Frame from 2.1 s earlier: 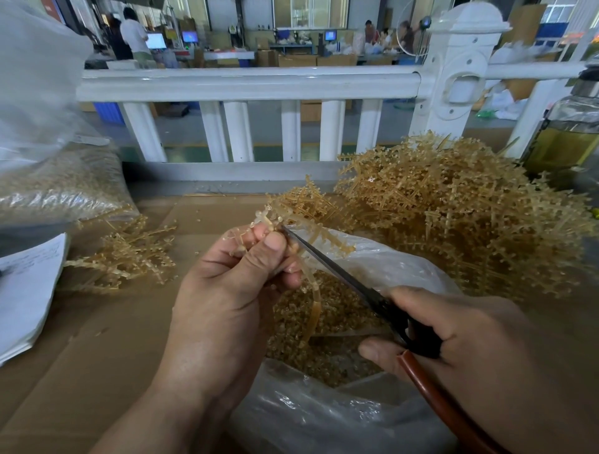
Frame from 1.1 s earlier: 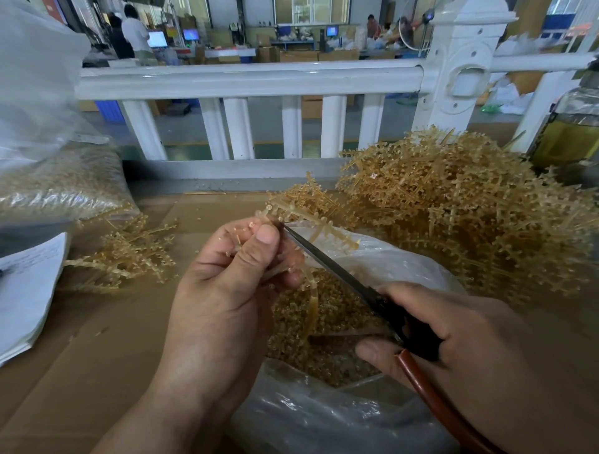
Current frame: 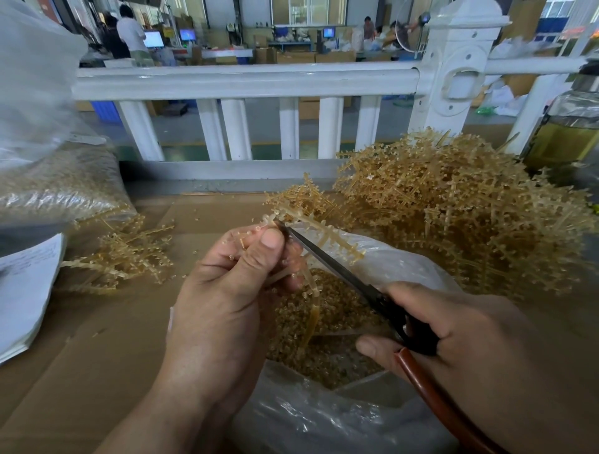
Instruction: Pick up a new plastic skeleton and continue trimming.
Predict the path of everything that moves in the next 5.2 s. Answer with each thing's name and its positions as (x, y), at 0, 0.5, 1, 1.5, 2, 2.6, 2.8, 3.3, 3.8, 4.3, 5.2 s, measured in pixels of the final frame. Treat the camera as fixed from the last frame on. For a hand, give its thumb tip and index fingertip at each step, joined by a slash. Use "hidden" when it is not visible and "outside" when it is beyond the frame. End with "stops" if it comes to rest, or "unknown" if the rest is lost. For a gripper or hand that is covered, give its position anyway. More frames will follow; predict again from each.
red-handled scissors: (385, 306) (385, 308) (384, 308) (383, 307) (379, 306) (378, 306) (377, 306) (378, 306) (379, 306) (381, 307) (396, 271)
amber plastic skeleton: (294, 245) (294, 248) (294, 252) (301, 257) (299, 257) (299, 258) (298, 258) (299, 260) stops
left hand: (279, 236)/(284, 254) (282, 236)/(286, 252) (279, 241)/(282, 234) (290, 239)/(289, 238) (279, 241)/(289, 241) (280, 240)/(289, 241) (278, 240)/(286, 242) (279, 242)/(285, 242) (278, 241)/(284, 241) (277, 241)/(286, 241) (254, 227)/(293, 241)
right hand: (358, 338)/(378, 323) (358, 348)/(382, 326) (356, 358)/(360, 309) (355, 348)/(358, 309) (353, 346)/(355, 313) (350, 349)/(355, 313) (347, 343)/(355, 311) (346, 340)/(350, 297) (349, 346)/(354, 302) (356, 344)/(363, 314) (364, 307)/(355, 266)

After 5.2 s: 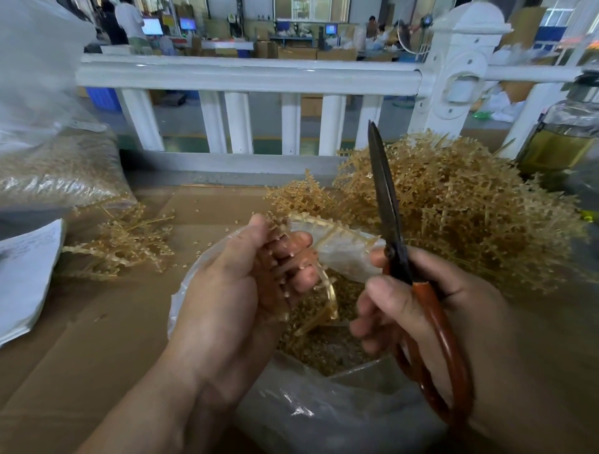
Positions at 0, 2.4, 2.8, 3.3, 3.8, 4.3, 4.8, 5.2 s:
red-handled scissors: (400, 262) (358, 317) (360, 308) (362, 309) (364, 309) stops
amber plastic skeleton: hidden (243, 182) (249, 183) (258, 187) (254, 190) (254, 190) (253, 196) (259, 191)
left hand: (261, 217)/(296, 233) (247, 217)/(240, 223) (252, 219)/(245, 222) (260, 221)/(254, 225) (257, 220)/(251, 227) (258, 222)/(251, 227) (259, 221)/(248, 233) (263, 223)/(254, 229)
right hand: (371, 295)/(359, 258) (314, 370)/(313, 306) (342, 381)/(333, 295) (343, 373)/(336, 293) (335, 360)/(339, 307) (337, 359)/(341, 300) (335, 348)/(341, 307) (337, 345)/(349, 310)

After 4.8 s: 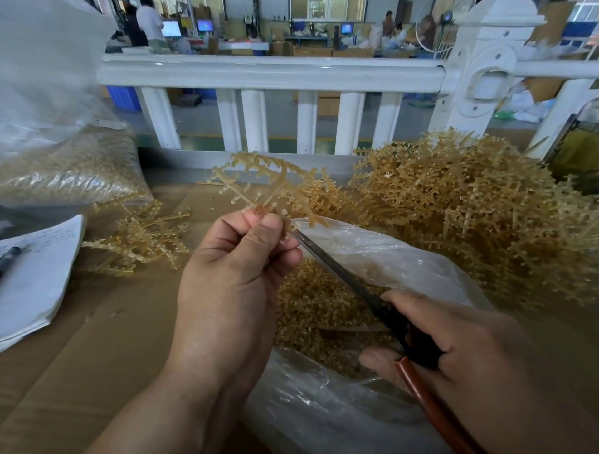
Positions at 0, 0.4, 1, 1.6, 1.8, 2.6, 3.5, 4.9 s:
red-handled scissors: (388, 315) (393, 313) (394, 315) (392, 316) (391, 316) (396, 309) stops
amber plastic skeleton: (273, 194) (280, 189) (279, 190) (275, 190) (276, 189) (296, 194) stops
left hand: (278, 220)/(267, 232) (283, 222)/(274, 228) (283, 224)/(271, 230) (279, 224)/(269, 228) (279, 223)/(269, 227) (296, 225)/(292, 232) (300, 227)/(296, 238) (293, 226)/(292, 238)
right hand: (360, 357)/(363, 312) (362, 354)/(371, 316) (364, 359)/(376, 328) (366, 362)/(374, 327) (360, 354)/(376, 334) (379, 349)/(371, 298) (371, 349)/(378, 312) (368, 353)/(367, 299)

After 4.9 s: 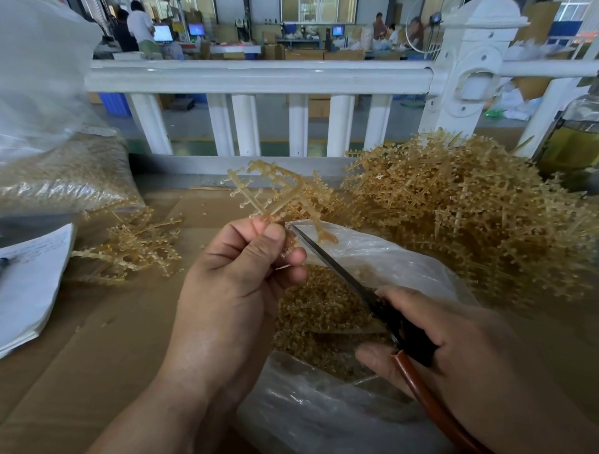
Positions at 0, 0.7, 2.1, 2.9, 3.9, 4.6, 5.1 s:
amber plastic skeleton: (285, 202) (288, 204) (289, 200) (299, 204) (302, 204) (301, 206) (303, 215)
left hand: (282, 231)/(280, 244) (285, 235)/(283, 246) (287, 230)/(284, 245) (297, 239)/(295, 245) (304, 235)/(298, 245) (303, 233)/(295, 247) (284, 237)/(290, 239)
right hand: (356, 356)/(357, 302) (361, 355)/(361, 295) (360, 354)/(360, 314) (366, 358)/(362, 308) (369, 353)/(371, 318) (365, 345)/(372, 325) (367, 358)/(357, 292)

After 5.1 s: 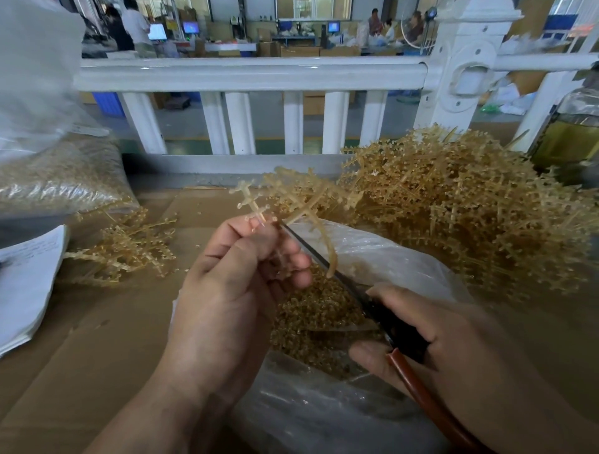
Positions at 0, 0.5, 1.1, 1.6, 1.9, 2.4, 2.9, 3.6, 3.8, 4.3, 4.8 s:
red-handled scissors: (379, 312) (392, 296) (390, 300) (391, 301) (391, 304) (397, 306) (396, 305) (398, 304) (397, 302) (401, 303) (403, 303)
amber plastic skeleton: (295, 213) (292, 224) (295, 222) (292, 221) (290, 216) (303, 225) stops
left hand: (276, 236)/(282, 238) (282, 239)/(278, 243) (290, 235)/(280, 246) (292, 232)/(283, 243) (287, 236)/(285, 238) (291, 240)/(289, 246) stops
right hand: (359, 357)/(350, 290) (373, 341)/(358, 290) (371, 349)/(357, 283) (382, 356)/(362, 273) (387, 375)/(362, 277) (369, 342)/(368, 287) (369, 342)/(372, 292) (372, 342)/(388, 304) (372, 346)/(378, 296) (373, 339)/(379, 299) (378, 337)/(389, 316)

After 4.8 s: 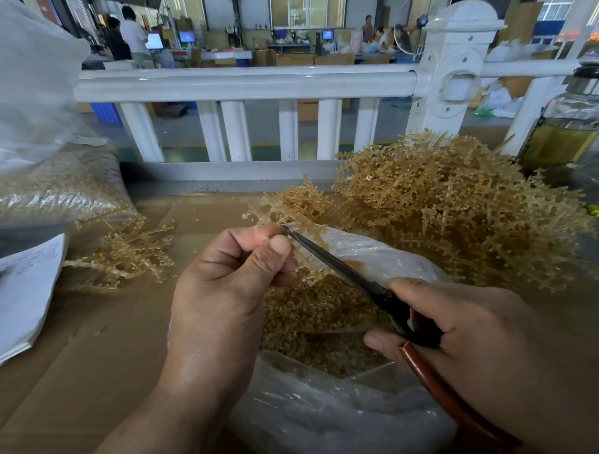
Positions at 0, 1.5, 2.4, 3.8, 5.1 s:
red-handled scissors: (390, 302) (380, 308) stops
amber plastic skeleton: (295, 230) (293, 236) (293, 240) (299, 246) (305, 260)
left hand: (283, 245)/(283, 250) (279, 245)/(290, 251) (284, 238)/(291, 249) (290, 247)/(297, 261) (275, 239)/(294, 251)
right hand: (366, 335)/(379, 316) (369, 357)/(351, 279) (353, 338)/(358, 306) (354, 344)/(357, 309) (355, 342)/(368, 326)

